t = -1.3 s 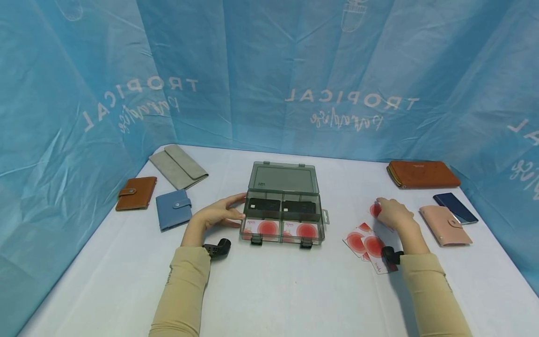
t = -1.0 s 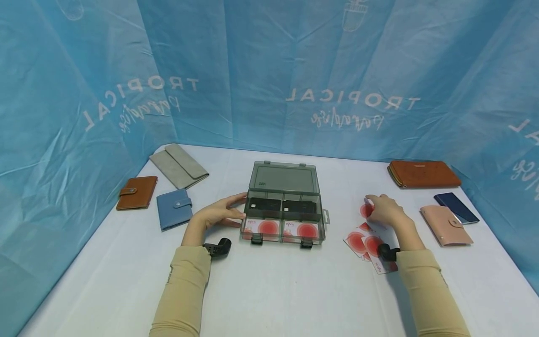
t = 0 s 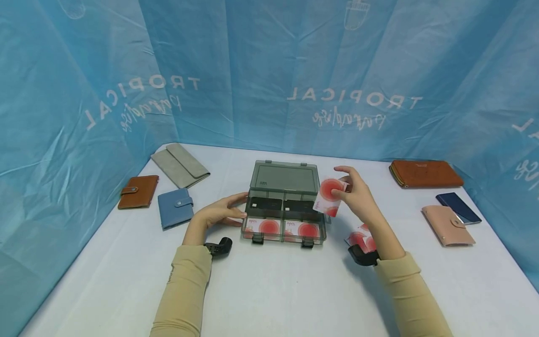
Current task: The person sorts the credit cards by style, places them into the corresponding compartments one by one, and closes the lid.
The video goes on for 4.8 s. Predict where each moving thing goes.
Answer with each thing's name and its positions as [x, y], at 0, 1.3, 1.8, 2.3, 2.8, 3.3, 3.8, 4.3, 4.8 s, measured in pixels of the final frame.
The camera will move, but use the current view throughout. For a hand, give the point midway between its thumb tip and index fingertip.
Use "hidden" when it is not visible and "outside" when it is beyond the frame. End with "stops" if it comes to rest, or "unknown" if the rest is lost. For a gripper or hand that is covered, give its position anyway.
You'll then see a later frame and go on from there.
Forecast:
red and white credit card: [329, 197] [263, 225] stops
red and white credit card: [372, 245] [372, 245] [372, 245] [372, 245] [366, 235] [361, 224] [360, 221] [353, 199] [307, 220]
red and white credit card: [358, 239] [358, 239] [358, 239] [358, 239] [351, 229] [347, 218] stops
right hand: [326, 180] [271, 223] [298, 213] [352, 233] [354, 232] [354, 206] [351, 215] [350, 190] [308, 211]

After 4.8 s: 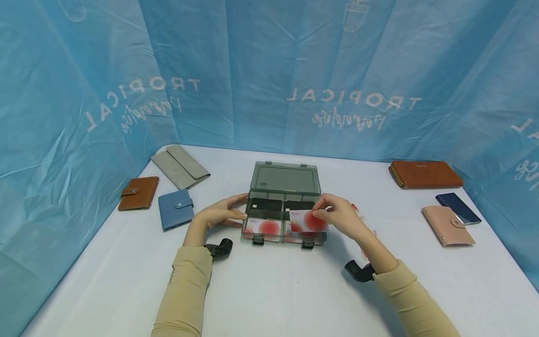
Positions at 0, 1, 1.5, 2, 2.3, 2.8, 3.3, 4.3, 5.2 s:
red and white credit card: [355, 210] [355, 210] [346, 219] [349, 199] [330, 195] [273, 218] [262, 225] stops
red and white credit card: [370, 245] [370, 245] [370, 245] [370, 245] [370, 245] [370, 245] [370, 245] [364, 232] [349, 219]
right hand: [308, 212] [328, 208] [341, 217] [347, 193] [325, 189] [271, 208] [263, 217] [351, 251] [347, 221]

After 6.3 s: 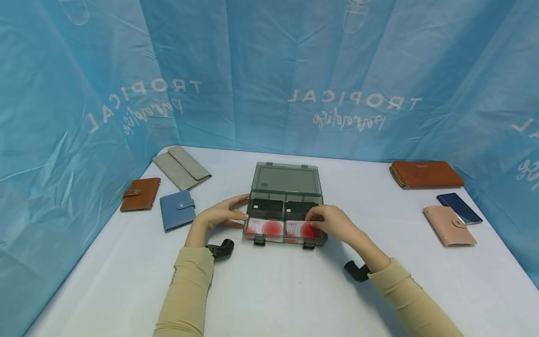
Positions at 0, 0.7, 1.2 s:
right hand: [302, 222] [315, 176] [314, 172]

